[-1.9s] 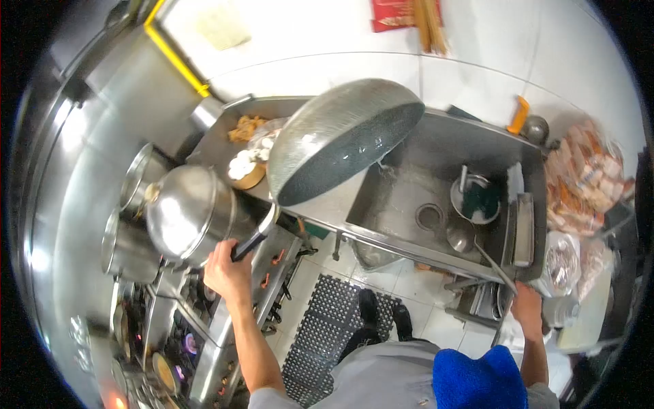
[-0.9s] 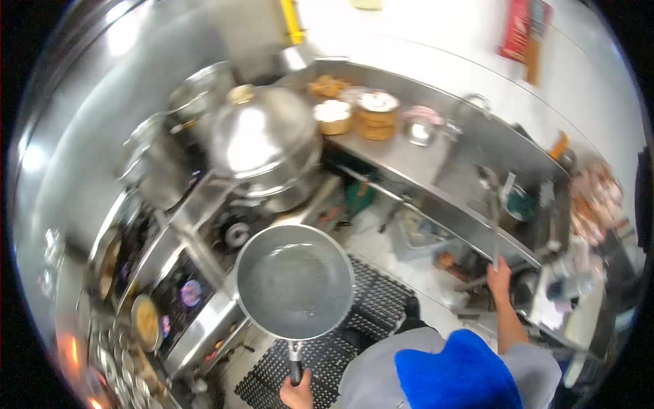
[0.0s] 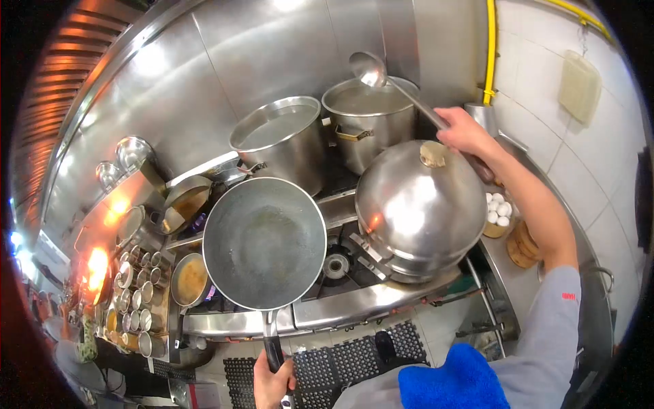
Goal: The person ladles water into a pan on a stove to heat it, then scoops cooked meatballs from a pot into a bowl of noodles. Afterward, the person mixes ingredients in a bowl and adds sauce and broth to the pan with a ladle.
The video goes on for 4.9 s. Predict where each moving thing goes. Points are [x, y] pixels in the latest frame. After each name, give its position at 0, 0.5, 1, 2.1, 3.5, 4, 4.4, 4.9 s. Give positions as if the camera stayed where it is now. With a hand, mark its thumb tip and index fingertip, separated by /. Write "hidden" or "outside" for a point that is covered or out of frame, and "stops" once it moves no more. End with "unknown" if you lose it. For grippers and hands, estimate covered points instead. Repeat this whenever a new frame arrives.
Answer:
gray frying pan with black handle: [265, 244] [323, 184] [341, 163] [339, 159] [302, 201] [250, 272] [244, 277] [243, 275]
long steel ladle: [409, 98] [384, 96] [380, 92] [381, 94] [333, 153] [263, 270] [277, 271] [323, 260]
left hand: [291, 362]/[288, 360] [323, 288]/[317, 284] [327, 244]/[322, 243] [322, 229]/[318, 228] [271, 293]/[270, 292] [243, 343]/[243, 338] [250, 333]/[249, 333] [257, 320]/[257, 322]
right hand: [443, 135]/[438, 131] [397, 109]/[401, 111] [392, 89]/[397, 89] [397, 108]/[402, 110] [404, 170]/[390, 164] [315, 322]/[310, 298] [314, 326]/[310, 307] [345, 300]/[343, 284]

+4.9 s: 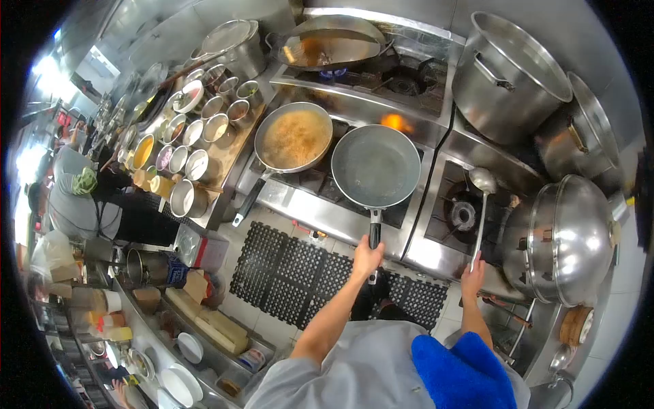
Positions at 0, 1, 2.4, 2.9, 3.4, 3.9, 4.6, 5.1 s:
long steel ladle: [482, 217] [431, 228] [431, 228] [459, 230] [475, 270] [408, 350] [416, 352] [415, 356]
left hand: [383, 243]/[377, 242] [263, 341]/[263, 344] [267, 324]/[265, 323] [306, 265]/[307, 267] [320, 237]/[320, 240] [321, 232]/[322, 233] [324, 234]/[323, 232] [327, 246]/[323, 244]
right hand: [469, 267]/[480, 251] [323, 231]/[324, 232] [322, 250]/[325, 252] [462, 278]/[478, 274] [447, 313]/[456, 308] [365, 380]/[371, 380] stops

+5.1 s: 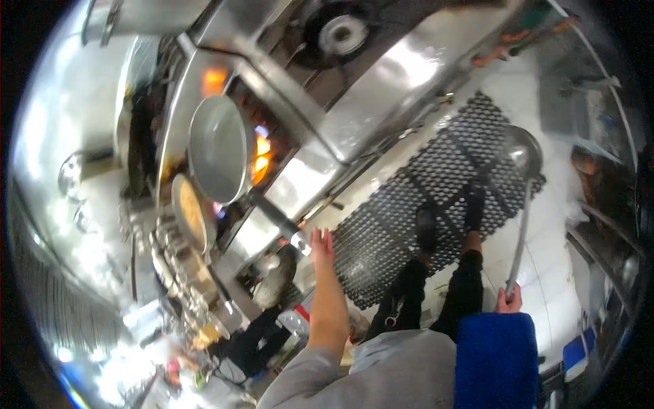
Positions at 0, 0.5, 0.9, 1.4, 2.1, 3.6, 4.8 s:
long steel ladle: [525, 210] hidden hidden hidden hidden hidden [295, 351]
left hand: [313, 229]/[315, 228] [432, 280]/[424, 271] [439, 258]/[434, 256] [568, 171]/[560, 169] unknown

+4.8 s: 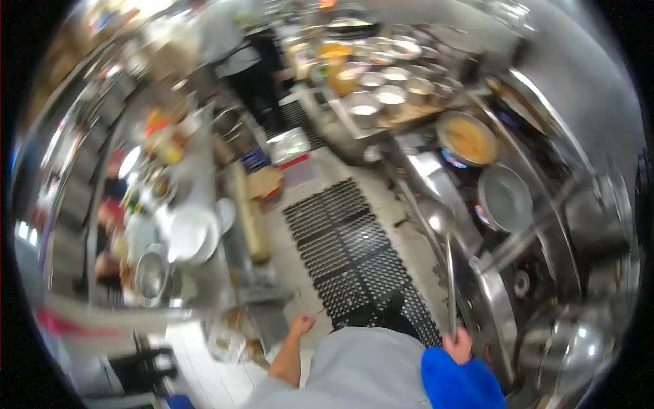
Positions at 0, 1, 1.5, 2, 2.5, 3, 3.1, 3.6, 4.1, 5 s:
long steel ladle: [449, 264] [480, 145] [458, 144] [456, 152] [453, 144] [455, 149] [457, 148] [472, 141] [335, 97] [197, 188]
scoop of meatballs: hidden hidden [452, 115] [451, 124] [451, 116] [452, 121] [452, 121] [459, 113] [300, 85] hidden
left hand: [313, 320]/[314, 322] [391, 168]/[391, 172] [411, 152]/[412, 155] [413, 151]/[414, 154] [414, 151]/[414, 153] [414, 150]/[415, 152] [414, 150]/[415, 151] [407, 150]/[407, 151] [322, 191]/[325, 193] [183, 230]/[191, 234]
right hand: [447, 336]/[451, 335] [479, 174]/[482, 168] [450, 177]/[461, 173] [446, 194]/[460, 183] [441, 183]/[454, 173] [446, 196]/[459, 182] [451, 196]/[463, 182] [487, 178]/[485, 175] [403, 129]/[387, 122] [247, 183]/[233, 173]

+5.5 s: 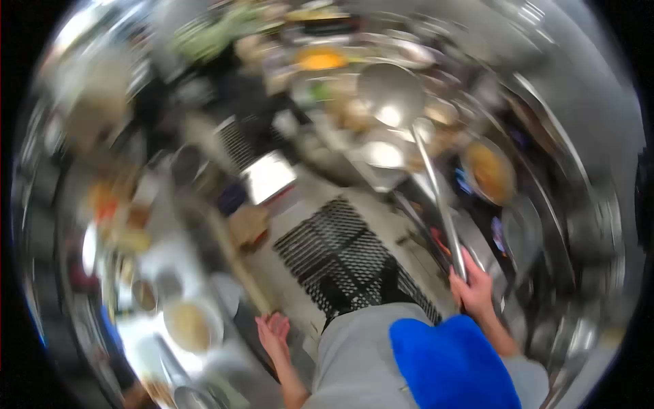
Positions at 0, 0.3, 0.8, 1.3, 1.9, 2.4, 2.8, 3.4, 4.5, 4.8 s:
long steel ladle: [429, 169] [524, 204] [514, 209] [526, 195] [388, 235] [256, 317] [216, 335] [215, 347] [225, 345] [223, 349]
clump of yellow noodles: [188, 326] [188, 326] [188, 326] [188, 326] [192, 327] [185, 339] [183, 348] stops
left hand: [261, 324]/[269, 318] [363, 256]/[362, 255] [440, 236]/[436, 235] [323, 298]/[320, 295] [198, 331]/[194, 322] [179, 339]/[173, 333] [209, 369]/[203, 367] [207, 360]/[196, 361] [203, 356]/[195, 356] [191, 347]/[181, 349]
right hand: [452, 280]/[460, 249] [516, 247]/[525, 233] [511, 241]/[515, 230] [492, 249]/[497, 236] [443, 312]/[437, 302] [341, 363]/[332, 347] [305, 352]/[278, 337] [289, 356]/[263, 344] [297, 358]/[279, 345] [284, 360]/[274, 353]

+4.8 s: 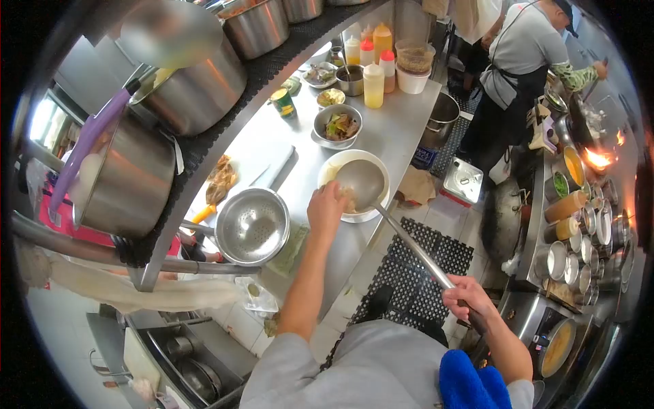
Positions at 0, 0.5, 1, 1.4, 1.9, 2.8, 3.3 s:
long steel ladle: [403, 233] [411, 224] [435, 218] [449, 225] [421, 226] [478, 271] [494, 321]
scoop of meatballs: hidden [376, 172] [389, 169] [408, 168] [381, 181] [457, 232] [489, 283]
long off-white towel: [148, 294] [148, 294] [148, 294] [148, 294] [148, 294] [145, 288] [182, 311]
left hand: [347, 196]/[336, 186] [342, 209]/[333, 202] [368, 202]/[367, 201] [371, 198]/[370, 188] [342, 174]/[333, 160] [176, 293]/[178, 298] [209, 322]/[208, 313]
right hand: [448, 294]/[435, 281] [441, 292]/[435, 274] [469, 292]/[459, 275] [476, 303]/[468, 281] [460, 300]/[448, 285] [491, 332]/[486, 318] [490, 382]/[489, 366]

